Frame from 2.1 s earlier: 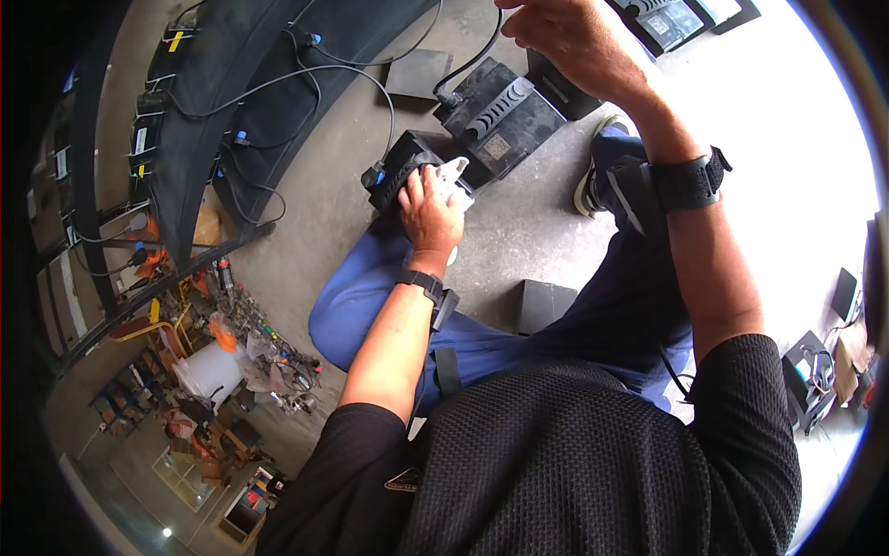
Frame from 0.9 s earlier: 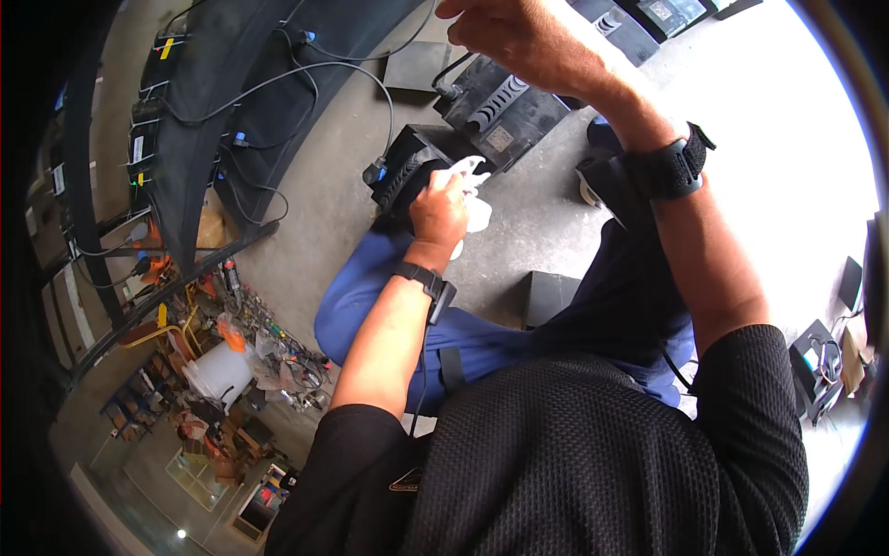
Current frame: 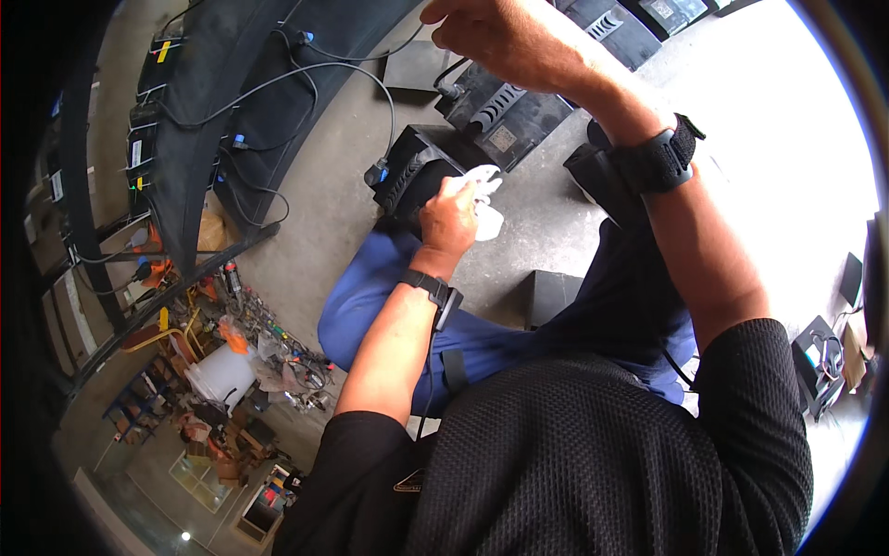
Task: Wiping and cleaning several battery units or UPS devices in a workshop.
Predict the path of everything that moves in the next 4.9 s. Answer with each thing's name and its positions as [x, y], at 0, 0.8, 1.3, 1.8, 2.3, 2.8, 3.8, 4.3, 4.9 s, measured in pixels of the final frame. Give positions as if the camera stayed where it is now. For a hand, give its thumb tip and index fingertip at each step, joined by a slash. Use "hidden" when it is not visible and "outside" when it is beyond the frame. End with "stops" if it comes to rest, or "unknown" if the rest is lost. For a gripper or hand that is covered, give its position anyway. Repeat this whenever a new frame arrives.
white cleaning cloth: [482, 200] [431, 162] [422, 162] [467, 201] [447, 208] [441, 229] [445, 232] [458, 230] [468, 222]
left hand: [475, 200]/[478, 186] [428, 157]/[430, 150] [413, 163]/[421, 154] [459, 201]/[455, 189] [447, 206]/[445, 198] [424, 225]/[422, 220] [438, 228]/[437, 218] [443, 226]/[446, 223] [461, 219]/[458, 214]
right hand: [448, 33]/[442, 22] [427, 44]/[420, 34] [436, 40]/[426, 34] [416, 44]/[412, 33] [407, 57]/[405, 45] [401, 60]/[397, 47] [405, 49]/[399, 38] [412, 46]/[407, 36] [419, 44]/[415, 31]

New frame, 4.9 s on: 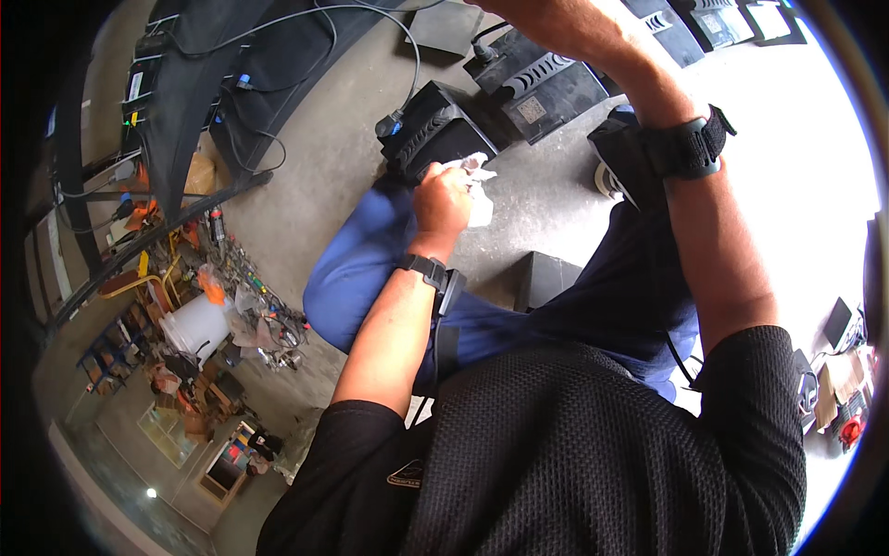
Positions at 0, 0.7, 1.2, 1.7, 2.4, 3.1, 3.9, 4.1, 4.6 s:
white cleaning cloth: [475, 189] [455, 164] [459, 163] [454, 169] [473, 189] [466, 167] [470, 191] [460, 162] [458, 163]
left hand: [468, 185]/[465, 179] [444, 154]/[440, 149] [446, 153]/[444, 150] [441, 161]/[438, 155] [466, 183]/[464, 174] [451, 159]/[450, 153] [466, 184]/[460, 181] [449, 154]/[441, 149] [446, 159]/[444, 155]
right hand: outside outside outside outside outside outside outside outside [443, 6]/outside

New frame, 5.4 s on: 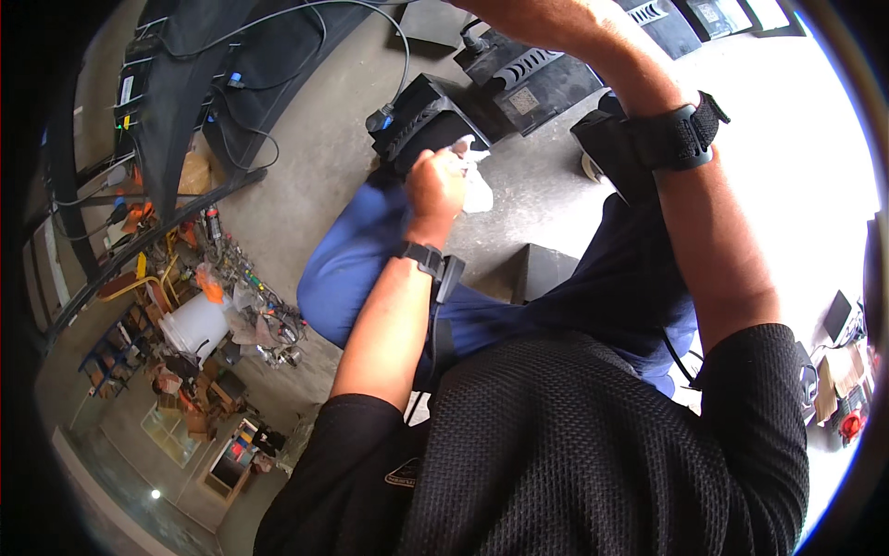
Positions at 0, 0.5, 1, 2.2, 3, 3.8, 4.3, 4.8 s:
white cleaning cloth: [472, 178] [475, 175] [438, 192] [378, 130] stops
left hand: [457, 167]/[454, 162] [466, 166]/[460, 160] [423, 190]/[432, 170] [361, 130]/[363, 92] [346, 130]/[360, 91] [361, 131]/[378, 104] [346, 129]/[359, 98] [351, 128]/[374, 99]
right hand: outside outside outside [405, 100]/[395, 83] [416, 80]/[412, 73] [413, 102]/[406, 84] [417, 83]/[412, 77] [405, 100]/[399, 88]

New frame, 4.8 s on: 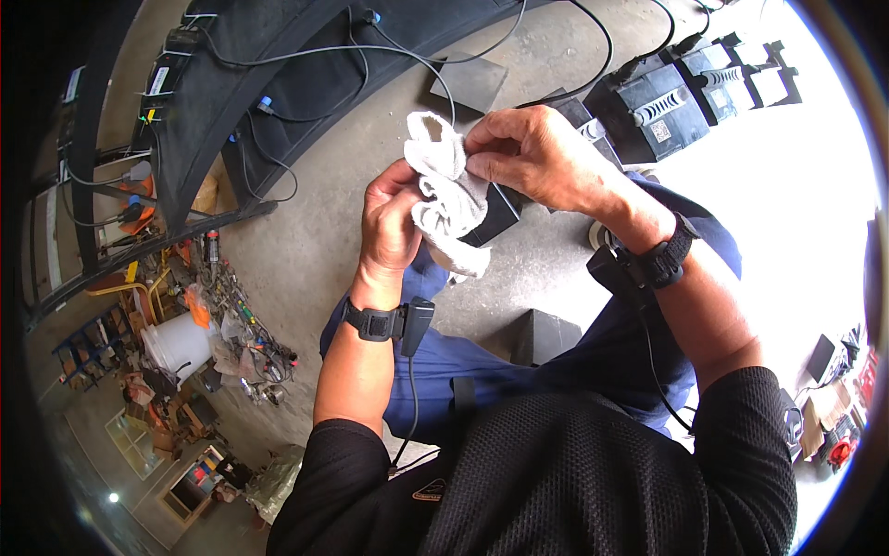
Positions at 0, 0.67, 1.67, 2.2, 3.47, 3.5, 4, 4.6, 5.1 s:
white cleaning cloth: [447, 193] [449, 202] [424, 187] [435, 149] [547, 187] [537, 194] [579, 189] [559, 187] [554, 188]
left hand: [416, 183]/[442, 158] [427, 165]/[446, 157] [394, 148]/[415, 144] [433, 158]/[423, 130] [498, 121]/[483, 94] [498, 124]/[485, 97] [479, 135]/[464, 109] [465, 144]/[453, 120] [473, 139]/[461, 115]
right hand: [480, 169]/[472, 155] [478, 176]/[473, 167] [497, 186]/[495, 182] [492, 167]/[458, 166] [562, 216]/[550, 190] [553, 224]/[539, 198] [588, 203]/[586, 185] [575, 184]/[568, 157] [569, 184]/[564, 160]

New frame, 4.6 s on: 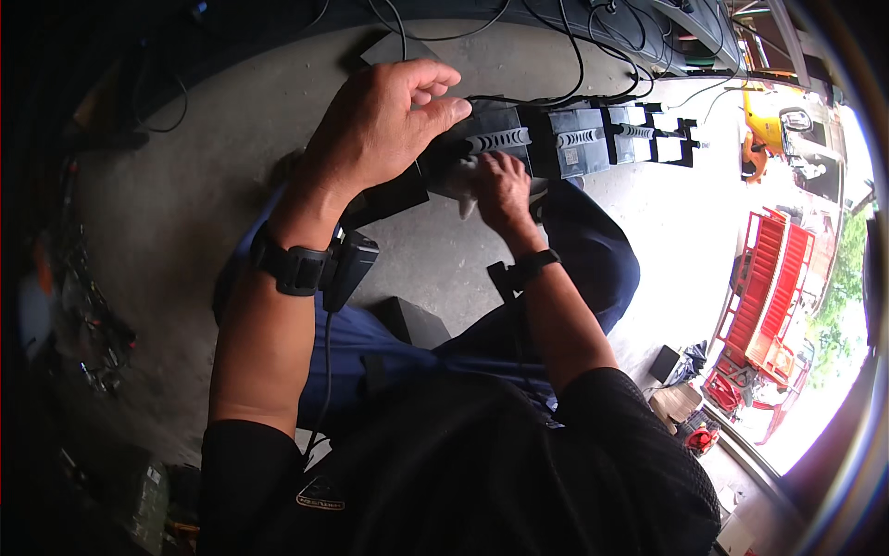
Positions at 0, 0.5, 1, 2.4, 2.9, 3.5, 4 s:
white cleaning cloth: [464, 179] [460, 179] [470, 179] [524, 185] [522, 185] [495, 200] [482, 199]
left hand: [466, 106]/[453, 80] [482, 105]/[466, 80] [481, 105]/[468, 79] [495, 101]/[480, 74] stops
right hand: [480, 180]/[482, 155] [476, 178]/[479, 156] [489, 179]/[492, 151] [532, 200]/[528, 172] [520, 202]/[524, 173] [501, 225]/[501, 184] [492, 218]/[485, 184]

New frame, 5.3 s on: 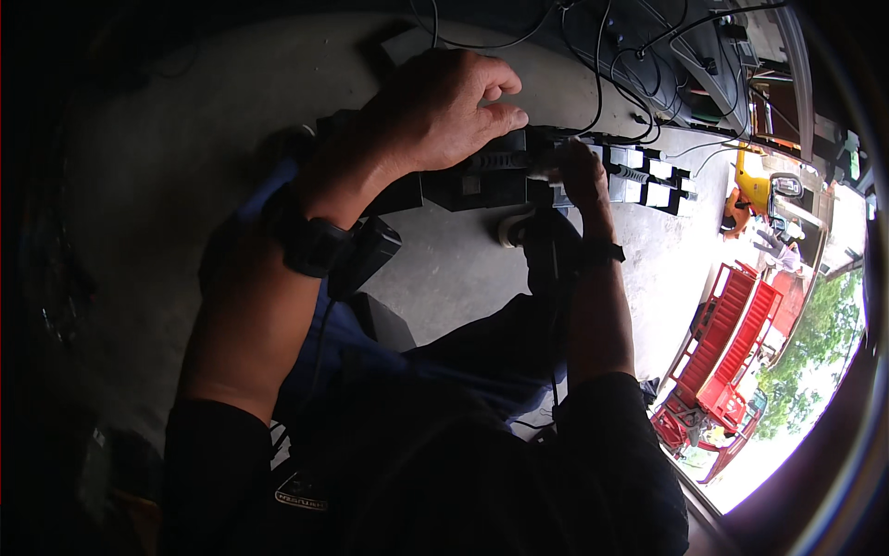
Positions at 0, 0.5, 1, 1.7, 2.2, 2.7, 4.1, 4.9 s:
white cleaning cloth: [550, 164] [506, 135] [502, 136] [490, 137] [498, 130] [549, 128] [506, 111] [499, 115]
left hand: [519, 121]/[506, 89] [491, 119]/[490, 91] [515, 124]/[510, 96] [526, 132]/[524, 105] [499, 127]/[499, 100] [500, 117]/[496, 91] [503, 128]/[500, 102] [498, 114]/[491, 86]
right hand: [561, 160]/[558, 153] [505, 151]/[510, 140] [484, 157]/[486, 145] [467, 153]/[473, 148] [481, 147]/[494, 133] [547, 129]/[549, 126] [469, 129]/[467, 118] [498, 131]/[486, 111]

